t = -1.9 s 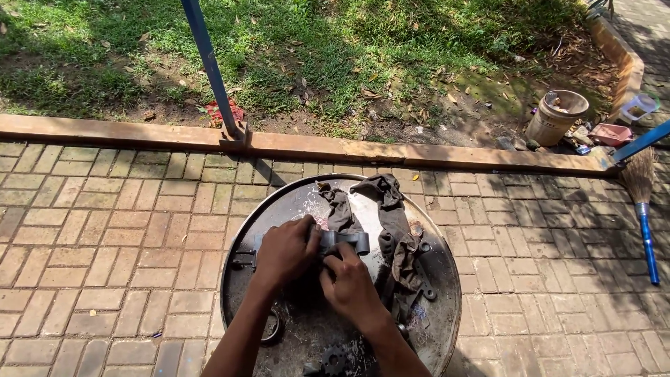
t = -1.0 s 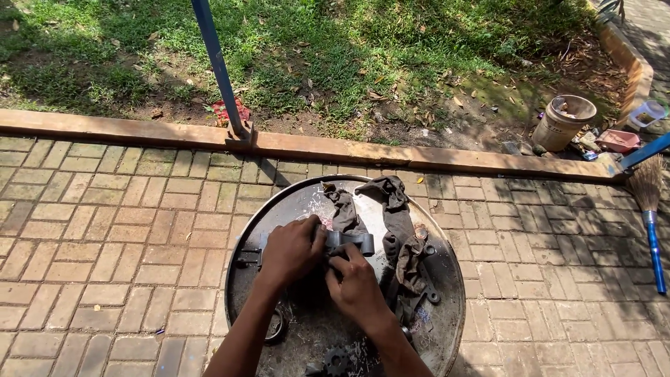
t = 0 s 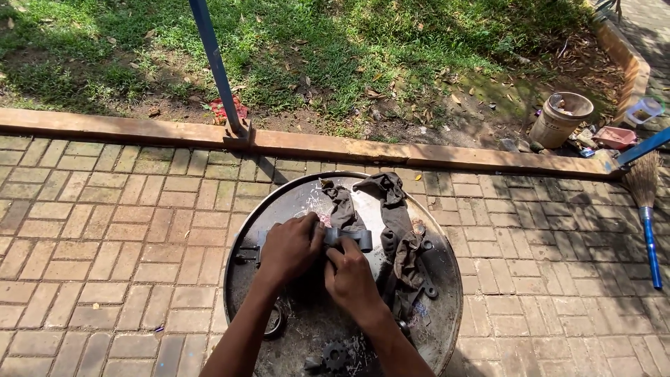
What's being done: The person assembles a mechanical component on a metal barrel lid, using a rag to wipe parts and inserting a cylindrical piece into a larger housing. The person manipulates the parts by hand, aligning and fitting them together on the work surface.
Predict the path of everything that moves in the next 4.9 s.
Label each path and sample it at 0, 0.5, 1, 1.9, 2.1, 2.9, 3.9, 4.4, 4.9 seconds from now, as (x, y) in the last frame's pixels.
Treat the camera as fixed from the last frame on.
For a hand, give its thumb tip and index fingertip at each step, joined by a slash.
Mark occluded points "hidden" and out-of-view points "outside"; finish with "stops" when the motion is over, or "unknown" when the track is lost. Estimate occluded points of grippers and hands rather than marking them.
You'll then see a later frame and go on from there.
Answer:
dark gray metal housing: (315, 245) (315, 245) (315, 261) (316, 260) (318, 260) (318, 265) (318, 264) (320, 262) (311, 261)
small piece of gray sandpaper: (333, 247) (341, 280) (326, 264) (331, 259) (334, 257) (336, 268) (335, 268) (340, 265) (354, 293)
left hand: (325, 226)/(316, 230) (330, 222)/(320, 232) (323, 225)/(314, 243) (316, 225)/(315, 246) (318, 226)/(314, 249) (322, 229)/(317, 250) (320, 226)/(318, 247) (323, 227)/(319, 248) (312, 231)/(306, 252)
right hand: (329, 263)/(324, 256) (337, 290)/(334, 278) (319, 280)/(318, 270) (327, 274)/(321, 268) (331, 272)/(325, 267) (326, 288)/(321, 284) (347, 293)/(324, 278) (352, 298)/(331, 281) (356, 299)/(350, 293)

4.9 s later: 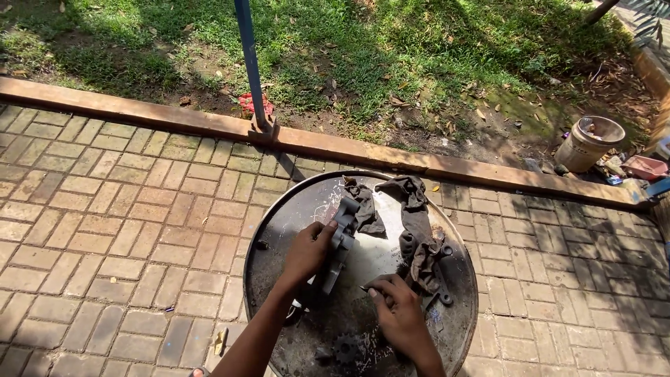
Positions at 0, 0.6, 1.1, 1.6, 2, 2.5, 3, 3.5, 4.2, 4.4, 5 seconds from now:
small piece of gray sandpaper: (370, 288) (374, 274) (366, 271) (366, 278) (368, 283) (359, 267) (366, 291) (359, 263) (358, 265) (360, 268) (359, 276)
left hand: (334, 222)/(326, 243) (338, 245)/(309, 247) (335, 248)/(326, 244) (332, 239)/(333, 239) (331, 239)/(331, 241) (326, 237)/(320, 234) (328, 237)/(326, 239) (331, 236)/(323, 235) stops
right hand: (371, 294)/(365, 288) (379, 286)/(375, 268) (366, 286)/(362, 267) (363, 305)/(360, 279) (366, 310)/(365, 281) (351, 290)/(356, 263) (363, 316)/(363, 286) (355, 285)/(355, 263) (354, 290)/(354, 263) (356, 290)/(355, 265) (355, 300)/(354, 276)

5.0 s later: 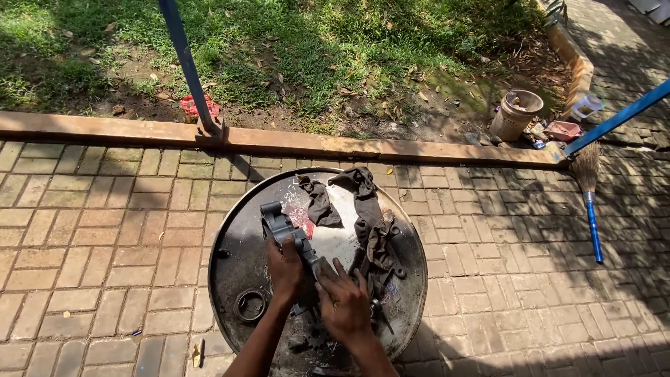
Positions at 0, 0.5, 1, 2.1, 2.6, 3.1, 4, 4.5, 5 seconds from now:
small piece of gray sandpaper: (319, 268) (326, 276) (338, 275) (322, 271) (319, 264) (320, 272) (315, 264) stops
left hand: (287, 237)/(283, 230) (287, 235)/(273, 233) (286, 238)/(274, 234) (285, 241)/(286, 246) (292, 239)/(289, 246) (288, 237)/(271, 237) (281, 243)/(282, 249) (285, 239)/(289, 245) (284, 236)/(288, 239)
right hand: (318, 290)/(315, 269) (323, 298)/(318, 280) (337, 285)/(335, 266) (313, 275)/(317, 274) (318, 261)/(319, 263) (314, 277)/(315, 267) (310, 260)/(316, 268) (307, 269)/(312, 274) (307, 269)/(310, 272)

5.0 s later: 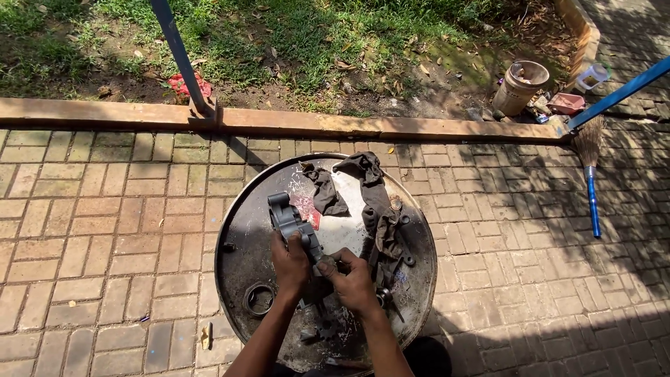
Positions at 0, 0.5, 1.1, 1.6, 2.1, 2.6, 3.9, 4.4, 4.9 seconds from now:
left hand: (293, 230)/(295, 231) (301, 231)/(299, 234) (299, 234)/(299, 238) (303, 231)/(301, 236) (300, 233)/(300, 238) (297, 235)/(297, 238) (332, 263)/(293, 236) (319, 246)/(298, 240) (315, 245)/(292, 242)
right hand: (319, 264)/(321, 266) (323, 252)/(329, 269) (329, 260)/(331, 268) (323, 256)/(331, 267) (322, 253)/(332, 274) (320, 267)/(326, 269) (457, 302)/(445, 315) unknown

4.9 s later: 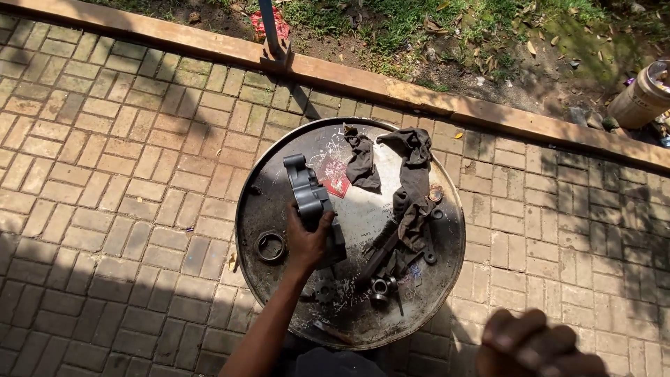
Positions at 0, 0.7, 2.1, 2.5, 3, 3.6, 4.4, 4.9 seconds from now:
small piece of gray sandpaper: hidden (351, 253) (355, 248) (349, 246) (358, 241) (363, 237) (363, 238) (350, 247)
left hand: (325, 212)/(307, 203) (328, 202)/(329, 186) (337, 194)/(327, 196) (335, 193)/(327, 198) (334, 197)/(324, 199) (337, 194)/(325, 198) (338, 191)/(326, 196) (337, 189)/(325, 194)

